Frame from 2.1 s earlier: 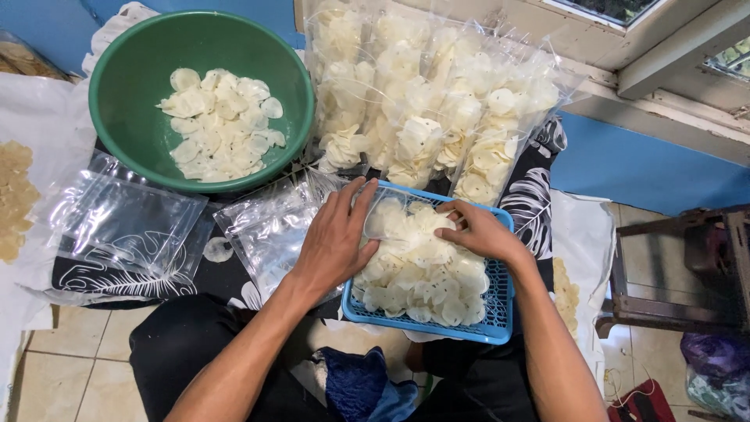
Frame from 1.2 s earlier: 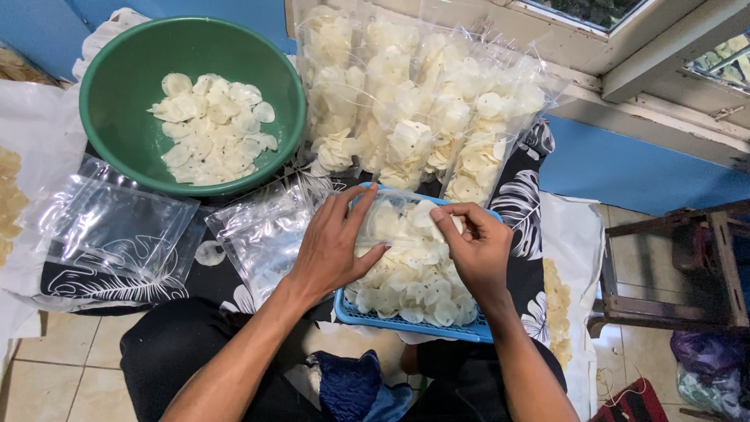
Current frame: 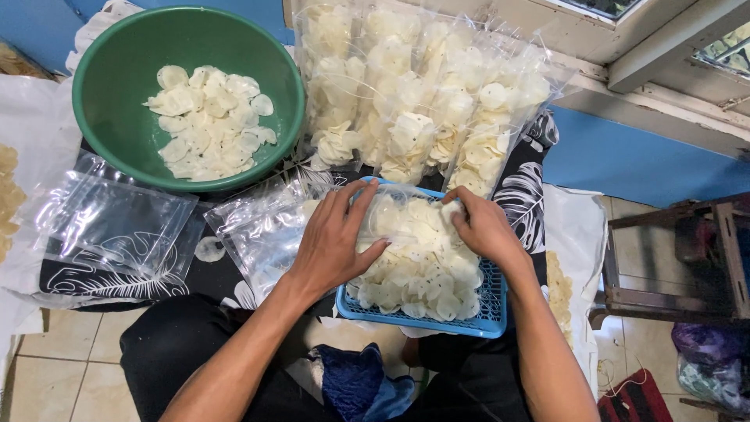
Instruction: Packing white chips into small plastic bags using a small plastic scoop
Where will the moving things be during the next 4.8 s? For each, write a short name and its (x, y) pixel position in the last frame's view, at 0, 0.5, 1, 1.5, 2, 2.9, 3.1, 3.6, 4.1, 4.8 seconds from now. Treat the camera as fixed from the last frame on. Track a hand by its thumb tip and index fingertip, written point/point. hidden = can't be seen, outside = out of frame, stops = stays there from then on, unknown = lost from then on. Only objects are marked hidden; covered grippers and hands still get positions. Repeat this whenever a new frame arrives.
clear plastic bag with chips: (375, 213) (376, 214) (378, 213) (375, 213) (375, 212) (378, 214) (378, 213) (378, 213) (346, 191) (368, 206)
small white chip: hidden hidden hidden hidden (441, 203) (430, 202) (422, 207) hidden hidden hidden
left hand: (385, 237)/(379, 178) (385, 238)/(379, 179) (383, 239)/(379, 179) (382, 238)/(377, 179) (383, 240)/(377, 180) (385, 238)/(379, 182) (385, 238)/(379, 182) (385, 238)/(378, 182) (360, 208)/(334, 151) (375, 232)/(364, 172)
right hand: (456, 217)/(448, 202) (448, 217)/(444, 217) (422, 212)/(422, 199) (449, 194)/(442, 189) (436, 218)/(446, 196) (439, 199)/(441, 191) (433, 202)/(436, 197) (432, 209)/(424, 197) (441, 206)/(438, 196) (409, 225)/(413, 222)

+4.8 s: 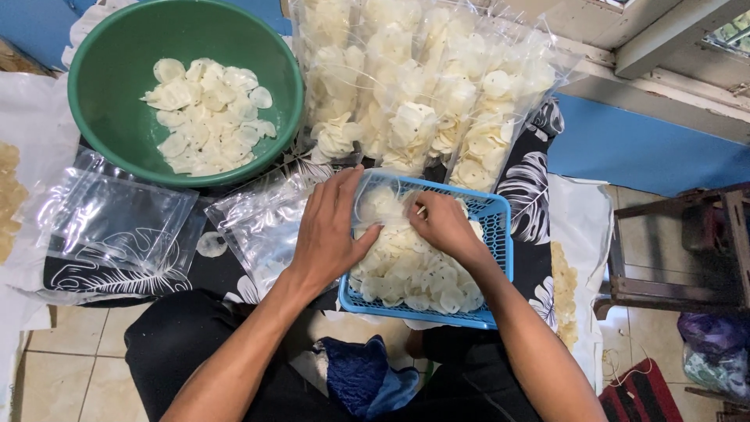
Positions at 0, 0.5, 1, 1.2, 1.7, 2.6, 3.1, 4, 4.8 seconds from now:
round white chip: hidden hidden (439, 206) (438, 205) (386, 206) hidden hidden hidden hidden
right hand: (411, 217)/(416, 214) (440, 229)/(439, 226) (446, 207)/(440, 202) (445, 206)/(441, 203) (429, 197)/(433, 190) (427, 220)/(429, 200) (441, 213)/(441, 214) (436, 219)/(433, 212) (433, 196)/(436, 189)

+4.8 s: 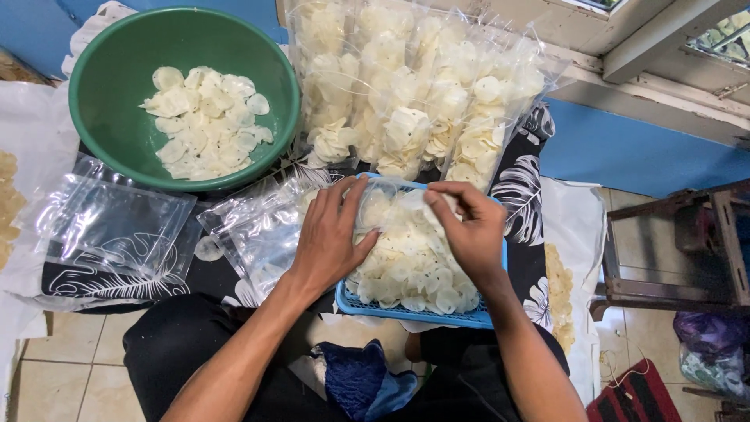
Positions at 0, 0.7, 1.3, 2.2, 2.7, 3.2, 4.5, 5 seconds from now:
pinch of white chips: hidden hidden hidden hidden hidden hidden (438, 204) (428, 193)
left hand: (374, 231)/(367, 175) (371, 223)/(354, 166) (373, 227)/(357, 170) (374, 226)/(362, 172) stops
right hand: (426, 195)/(428, 189) (424, 212)/(421, 198) (427, 218)/(424, 215) (418, 201)/(416, 209) (431, 191)/(422, 182) (410, 239)/(405, 216) (442, 195)/(439, 188) (440, 188)/(438, 182)

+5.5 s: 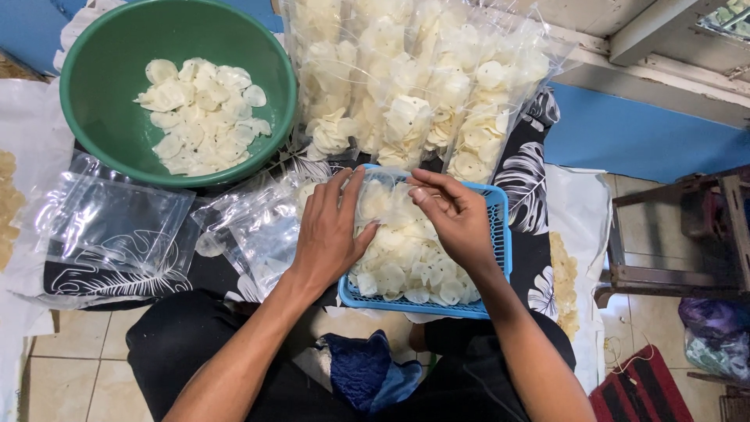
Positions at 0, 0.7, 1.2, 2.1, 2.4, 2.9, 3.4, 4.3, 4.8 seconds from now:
clear plastic bag with chips: (371, 196) (366, 194) (364, 194) (372, 197) (366, 194) (350, 190) (351, 190) (360, 194) (364, 197)
left hand: (372, 221)/(363, 166) (377, 221)/(355, 162) (378, 223)/(359, 165) (377, 225)/(361, 169) (360, 216)/(359, 163) (368, 217)/(337, 160) (369, 217)/(341, 159) (372, 220)/(350, 162) (374, 225)/(356, 163)
right hand: (414, 195)/(413, 172) (420, 220)/(415, 202) (415, 221)/(417, 219) (415, 189)/(407, 178) (438, 178)/(425, 165) (402, 274)/(377, 218) (432, 215)/(422, 205) (439, 216)/(438, 207) (432, 193)/(449, 183)

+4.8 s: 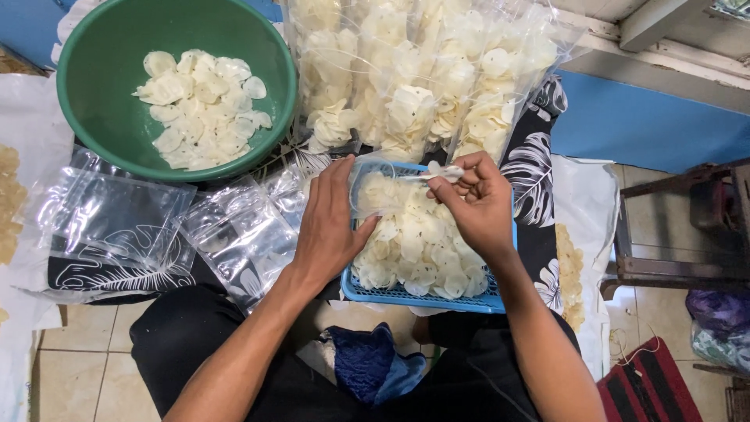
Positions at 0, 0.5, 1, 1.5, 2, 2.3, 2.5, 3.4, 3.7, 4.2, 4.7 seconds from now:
round white chip: hidden hidden hidden hidden (432, 174) (432, 176) (417, 191) hidden hidden hidden hidden
right hand: (434, 183)/(452, 172) (422, 171)/(412, 158) (391, 242)/(397, 183) (443, 202)/(444, 197) (442, 184)/(444, 178) (446, 186)/(439, 179) (423, 203)/(421, 177) (417, 217)/(414, 211) (436, 199)/(438, 197) (447, 190)/(443, 186) (425, 186)/(419, 177)

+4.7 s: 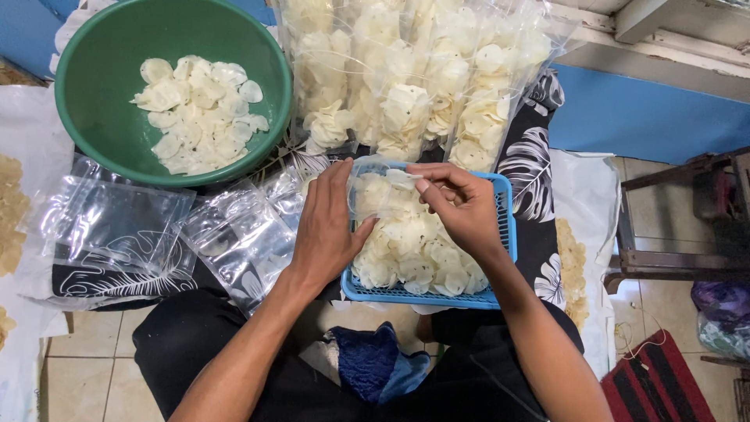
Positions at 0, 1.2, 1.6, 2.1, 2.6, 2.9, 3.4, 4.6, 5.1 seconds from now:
pinch of white chips: hidden hidden hidden (430, 190) (425, 167) hidden hidden hidden hidden
left hand: (373, 218)/(353, 158) (370, 214)/(336, 153) (371, 214)/(341, 154) (371, 215)/(345, 155) (373, 217)/(352, 158) stops
right hand: (421, 184)/(415, 174) (438, 218)/(431, 203) (422, 220)/(424, 215) (436, 201)/(432, 191) (431, 169)/(430, 174) (391, 192)/(394, 160) (384, 280)/(388, 209) (460, 201)/(459, 194) (453, 208)/(447, 196)

